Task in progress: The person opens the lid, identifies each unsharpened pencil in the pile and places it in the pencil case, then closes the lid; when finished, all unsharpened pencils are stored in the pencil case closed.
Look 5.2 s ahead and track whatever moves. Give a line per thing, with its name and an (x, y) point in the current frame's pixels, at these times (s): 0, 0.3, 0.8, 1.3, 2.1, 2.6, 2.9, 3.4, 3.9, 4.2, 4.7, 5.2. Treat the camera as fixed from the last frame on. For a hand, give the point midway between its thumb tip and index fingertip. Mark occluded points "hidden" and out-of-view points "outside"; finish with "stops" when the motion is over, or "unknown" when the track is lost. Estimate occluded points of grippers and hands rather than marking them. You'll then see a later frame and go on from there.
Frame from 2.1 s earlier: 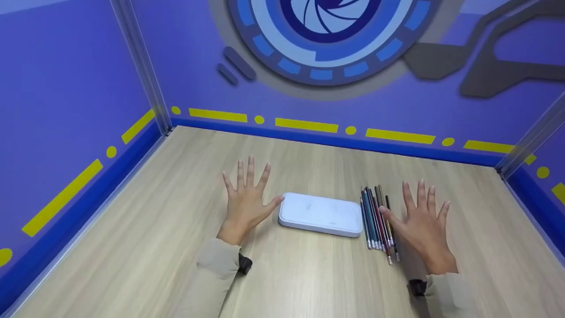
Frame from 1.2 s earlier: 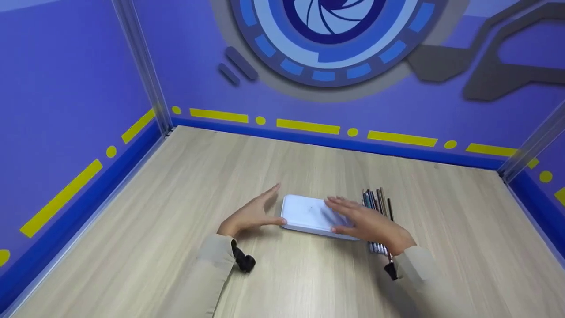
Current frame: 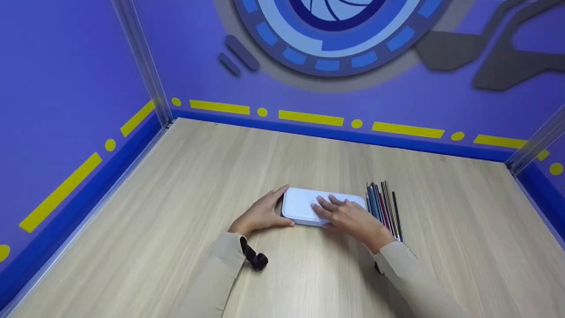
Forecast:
right hand: (321, 220) (320, 219) (330, 210) (347, 197) (359, 186) (365, 173) (373, 169) (372, 174) (372, 169) (373, 173) (387, 190) (400, 210)

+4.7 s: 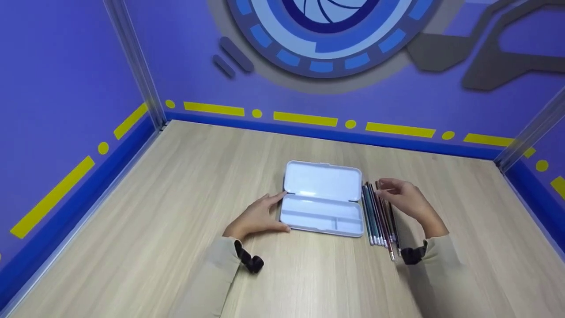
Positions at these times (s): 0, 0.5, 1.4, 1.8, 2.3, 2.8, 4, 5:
dark brown unsharpened pencil: (395, 224) (395, 224) (399, 217) (399, 217) (395, 203) (382, 193) (334, 193) (321, 208)
right hand: (381, 189) (394, 208) (396, 215) (397, 214) (393, 199) (383, 193) (335, 197) (328, 204)

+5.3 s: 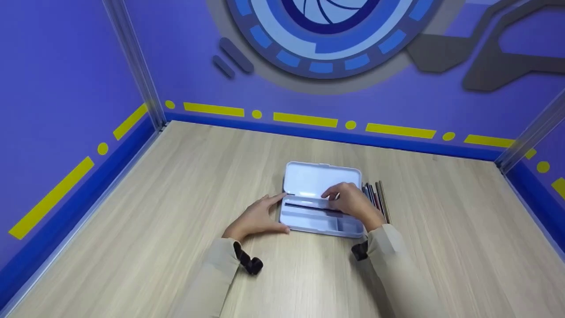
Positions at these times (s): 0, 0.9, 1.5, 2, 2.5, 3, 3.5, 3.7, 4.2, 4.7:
gold unsharpened pencil: (387, 212) (387, 212) (387, 212) (387, 212) (389, 210) (392, 211) (392, 208) (388, 203) (378, 190) (357, 187)
right hand: (328, 205) (360, 200) (386, 204) (390, 214) (392, 216) (394, 217) (393, 215) (392, 210) (384, 198) (363, 195)

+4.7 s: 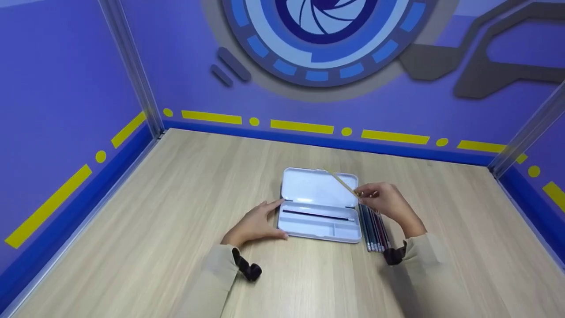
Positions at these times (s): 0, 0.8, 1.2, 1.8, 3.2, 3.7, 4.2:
gold unsharpened pencil: (354, 193) (324, 202) (321, 205) (319, 212) stops
right hand: (360, 200) (334, 210) (331, 212) (332, 213) (370, 210) (380, 217) (384, 224)

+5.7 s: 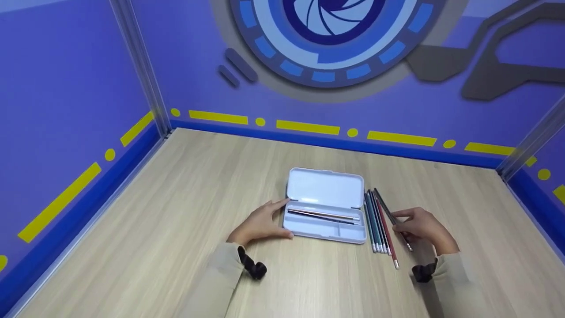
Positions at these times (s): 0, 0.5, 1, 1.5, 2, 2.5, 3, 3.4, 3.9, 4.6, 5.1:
silver-gray unsharpened pencil: (393, 219) (391, 214) (381, 203) (361, 197) (341, 197) (329, 201) (324, 210) stops
right hand: (394, 226) (394, 222) (387, 212) (371, 206) (352, 206) (338, 209) (339, 210) (341, 210) (358, 208) (388, 219) (388, 231)

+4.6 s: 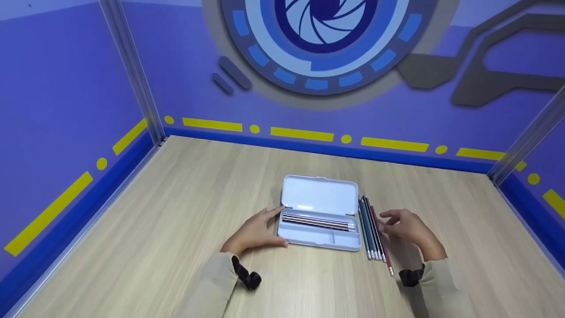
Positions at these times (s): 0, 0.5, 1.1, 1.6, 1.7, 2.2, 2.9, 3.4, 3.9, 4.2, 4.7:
red unsharpened pencil: (382, 240) (382, 241) (383, 237) (385, 235) (385, 235) (386, 231) (368, 210) (343, 202) (328, 206) (325, 209) (317, 221)
right hand: (382, 225) (382, 237) (383, 235) (383, 234) (383, 233) (384, 228) (371, 213) (348, 207) (331, 211) (328, 213) (329, 216)

